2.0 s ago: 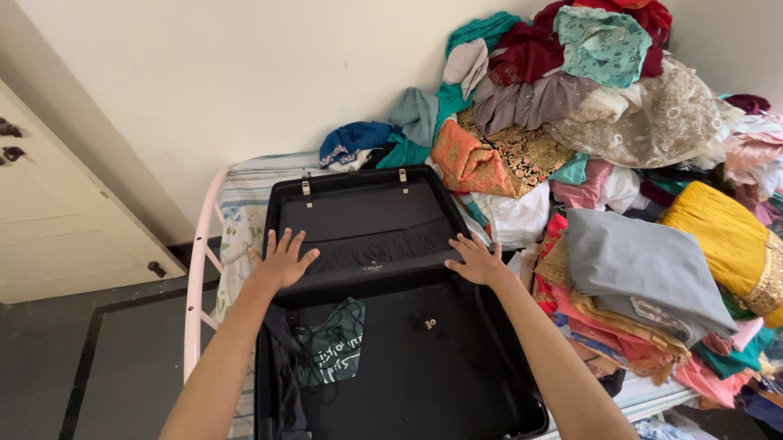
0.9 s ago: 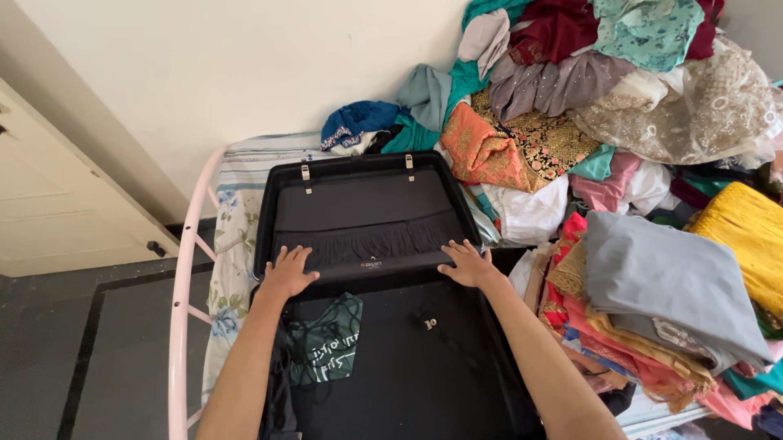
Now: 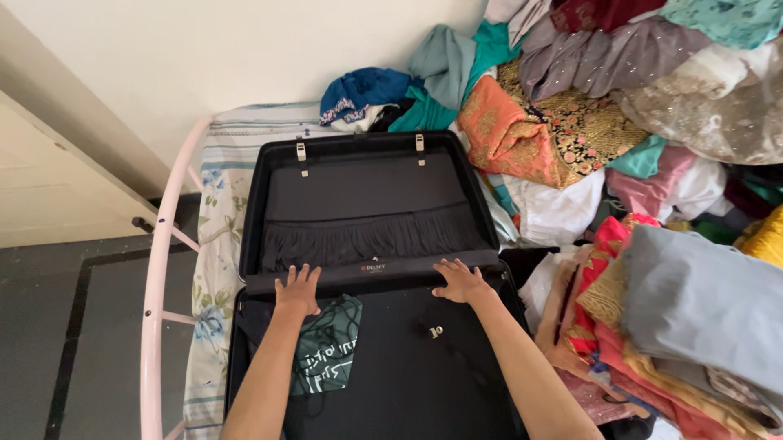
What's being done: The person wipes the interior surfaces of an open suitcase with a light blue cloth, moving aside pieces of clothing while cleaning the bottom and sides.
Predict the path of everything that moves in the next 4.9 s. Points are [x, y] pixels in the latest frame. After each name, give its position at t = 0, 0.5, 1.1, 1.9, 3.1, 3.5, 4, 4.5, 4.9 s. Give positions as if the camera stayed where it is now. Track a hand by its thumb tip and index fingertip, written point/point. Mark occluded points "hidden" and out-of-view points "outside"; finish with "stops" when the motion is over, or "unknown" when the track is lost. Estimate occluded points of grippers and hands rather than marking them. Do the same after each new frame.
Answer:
black hard-shell suitcase: [373, 281] [373, 281] [369, 276] [371, 279] [365, 249] [359, 250] [360, 251] [360, 243] [360, 243]
left hand: [317, 313]/[318, 268] [324, 301]/[326, 263] [316, 289]/[322, 263] [321, 272]/[328, 265] [313, 258]/[325, 241] [307, 267]/[318, 248] [310, 266]/[318, 245] [333, 258]/[340, 230] [347, 228]/[351, 193]
right hand: [435, 294]/[436, 264] [423, 287]/[421, 258] [431, 279]/[422, 248] [435, 272]/[423, 254] [433, 232]/[419, 219] [427, 237]/[413, 223] [426, 235]/[418, 225] [417, 226]/[410, 210] [417, 202]/[410, 177]

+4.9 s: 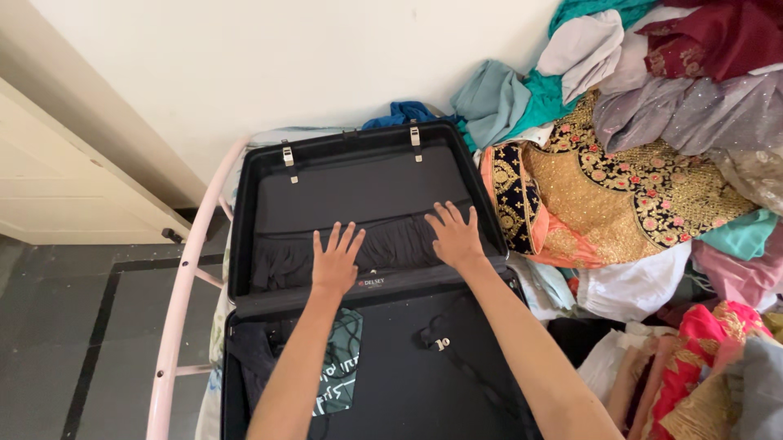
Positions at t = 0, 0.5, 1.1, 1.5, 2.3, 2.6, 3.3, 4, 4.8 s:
light blue cloth: [491, 101] [491, 101] [491, 101] [491, 101] [485, 78] [456, 108] [459, 159] [390, 226] [395, 303]
left hand: [355, 269]/[362, 230] [409, 218]/[419, 181] [433, 200]/[443, 167] [430, 195]/[436, 165] [419, 184]/[425, 162] [417, 172]/[419, 149] [426, 163]/[425, 128] [410, 186]/[394, 165] [322, 262]/[320, 240]
right hand: [438, 244]/[431, 215] [469, 198]/[470, 166] [472, 166]/[485, 135] [469, 141]/[483, 116] [481, 117]/[484, 113] [491, 90]/[489, 90] [499, 79]/[493, 73] [438, 256]/[431, 240] [466, 283]/[461, 258]

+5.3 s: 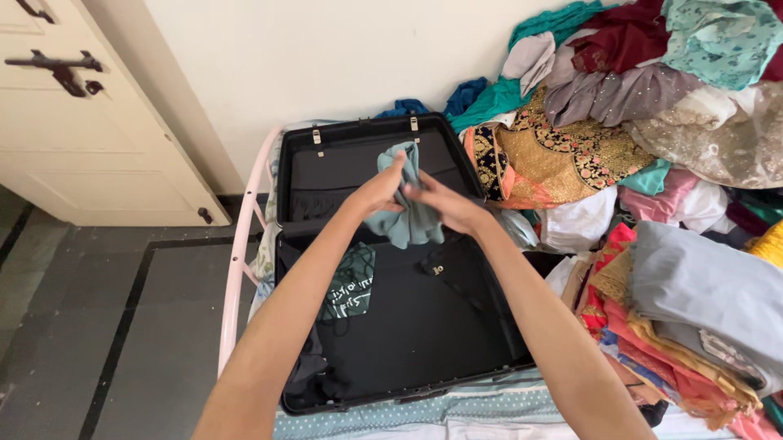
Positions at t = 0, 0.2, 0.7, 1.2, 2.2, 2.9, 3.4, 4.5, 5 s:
light blue cloth: [406, 202] [403, 211] [435, 217] [428, 259] [450, 245] [395, 256] [427, 247] [433, 274] [410, 279]
dark green drawstring bag with white lettering: [349, 284] [349, 284] [349, 284] [349, 284] [349, 284] [349, 284] [348, 277] [307, 235] [309, 243]
left hand: [403, 152]/[403, 165] [413, 142]/[411, 161] [386, 188]/[384, 190] [367, 267]/[364, 262] [362, 319]/[367, 303] [366, 320]/[360, 293] [359, 313]/[356, 301] [266, 254]/[267, 252] [288, 230]/[290, 229]
right hand: [412, 184]/[409, 174] [397, 219]/[411, 172] [445, 216]/[445, 192] [438, 256]/[445, 237] [456, 264]/[464, 242] [407, 265]/[398, 249] [428, 265]/[428, 240] [440, 280]/[445, 265] [420, 296]/[409, 273]

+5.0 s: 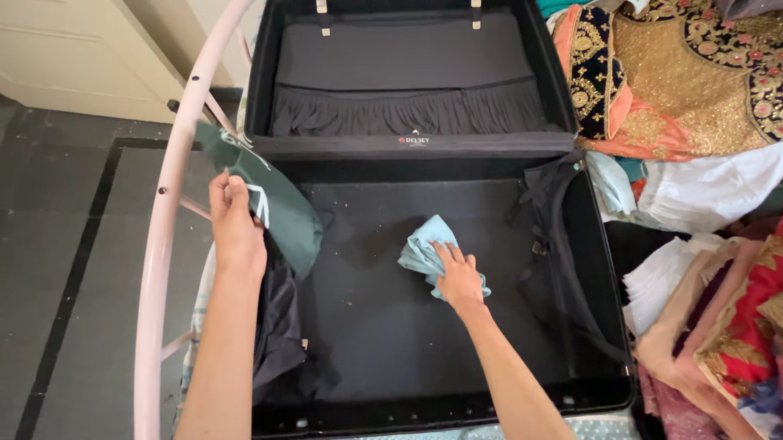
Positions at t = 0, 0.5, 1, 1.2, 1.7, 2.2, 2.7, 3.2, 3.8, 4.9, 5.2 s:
light blue cloth: [434, 253] [429, 256] [429, 257] [429, 260] [429, 266] [434, 262] [475, 260] [502, 259] [478, 224] [412, 208] [339, 207]
dark green drawstring bag with white lettering: [272, 202] [301, 133] [317, 33] outside outside [523, 10] [754, 49] [626, 209] stops
dark gray fabric piece: [279, 318] [279, 318] [279, 318] [279, 318] [279, 318] [279, 318] [279, 318] [279, 318] [284, 253] [252, 239] [229, 234]
left hand: [235, 176]/[241, 173] [274, 132]/[273, 130] [362, 38]/[358, 35] [399, 7]/[398, 3] [450, 1]/outside [553, 15]/[555, 11] outside [577, 174]/[561, 160] [316, 249]/[298, 231] [255, 301]/[269, 261] [240, 272]/[226, 254]
right hand: [446, 276]/[433, 241] [441, 283]/[430, 245] [441, 288]/[427, 249] [443, 287]/[426, 251] [442, 276]/[425, 252] [444, 270]/[427, 259] [485, 267]/[469, 247] [516, 265]/[502, 244] [469, 245]/[476, 214] [407, 224]/[427, 188] [349, 219]/[343, 186]

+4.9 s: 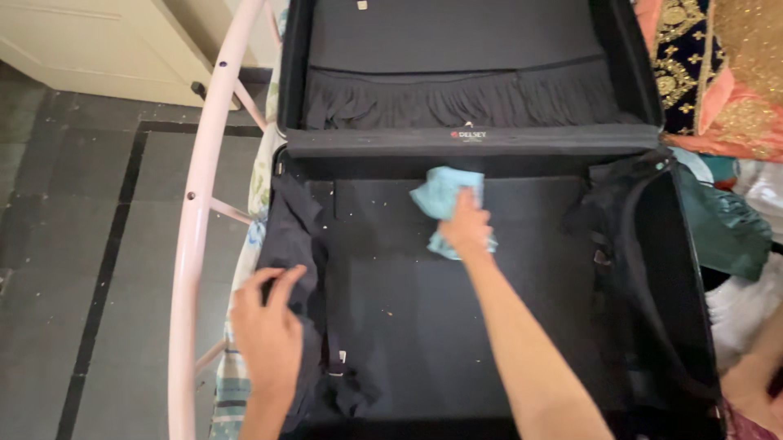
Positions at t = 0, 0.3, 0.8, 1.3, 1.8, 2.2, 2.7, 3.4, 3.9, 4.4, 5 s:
light blue cloth: [450, 208] [374, 208] [330, 199] [331, 205] [329, 206] [328, 201] [330, 204] [523, 220] [382, 212] [344, 191] [334, 205]
dark gray fabric piece: [294, 263] [268, 256] [271, 248] [265, 246] [262, 239] [259, 233] [258, 238] [259, 242] [263, 236] [261, 231] [266, 228]
left hand: [289, 316]/[304, 274] [272, 283]/[257, 265] [289, 287]/[264, 264] [286, 274]/[255, 242] [291, 272]/[262, 246] stops
right hand: [444, 225]/[467, 186] [385, 222]/[379, 186] [347, 208]/[327, 177] [347, 208]/[330, 186] [345, 210]/[322, 186] [342, 212]/[309, 180] [347, 219]/[312, 187] [520, 217]/[533, 201] [406, 228]/[371, 202] [364, 201]/[339, 174] [351, 202]/[331, 184]

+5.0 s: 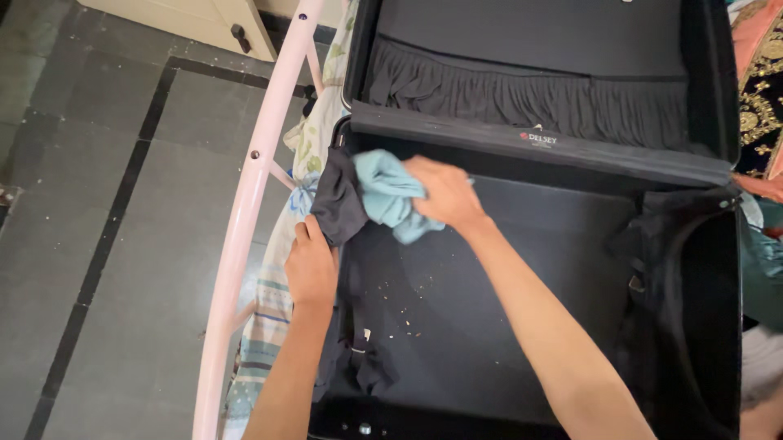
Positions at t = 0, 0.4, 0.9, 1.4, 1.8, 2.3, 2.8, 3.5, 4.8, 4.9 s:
light blue cloth: [394, 193] [471, 118] [574, 120] [467, 135] [414, 176] [386, 220] [442, 237] [422, 264] [607, 217] [597, 221]
right hand: [413, 192]/[396, 170] [465, 150]/[461, 97] [569, 168]/[601, 113] [453, 184]/[460, 129] [433, 182]/[432, 152] [400, 226]/[377, 207] [466, 235]/[459, 221] [445, 278]/[435, 237] [606, 227]/[616, 198] [597, 224]/[603, 198]

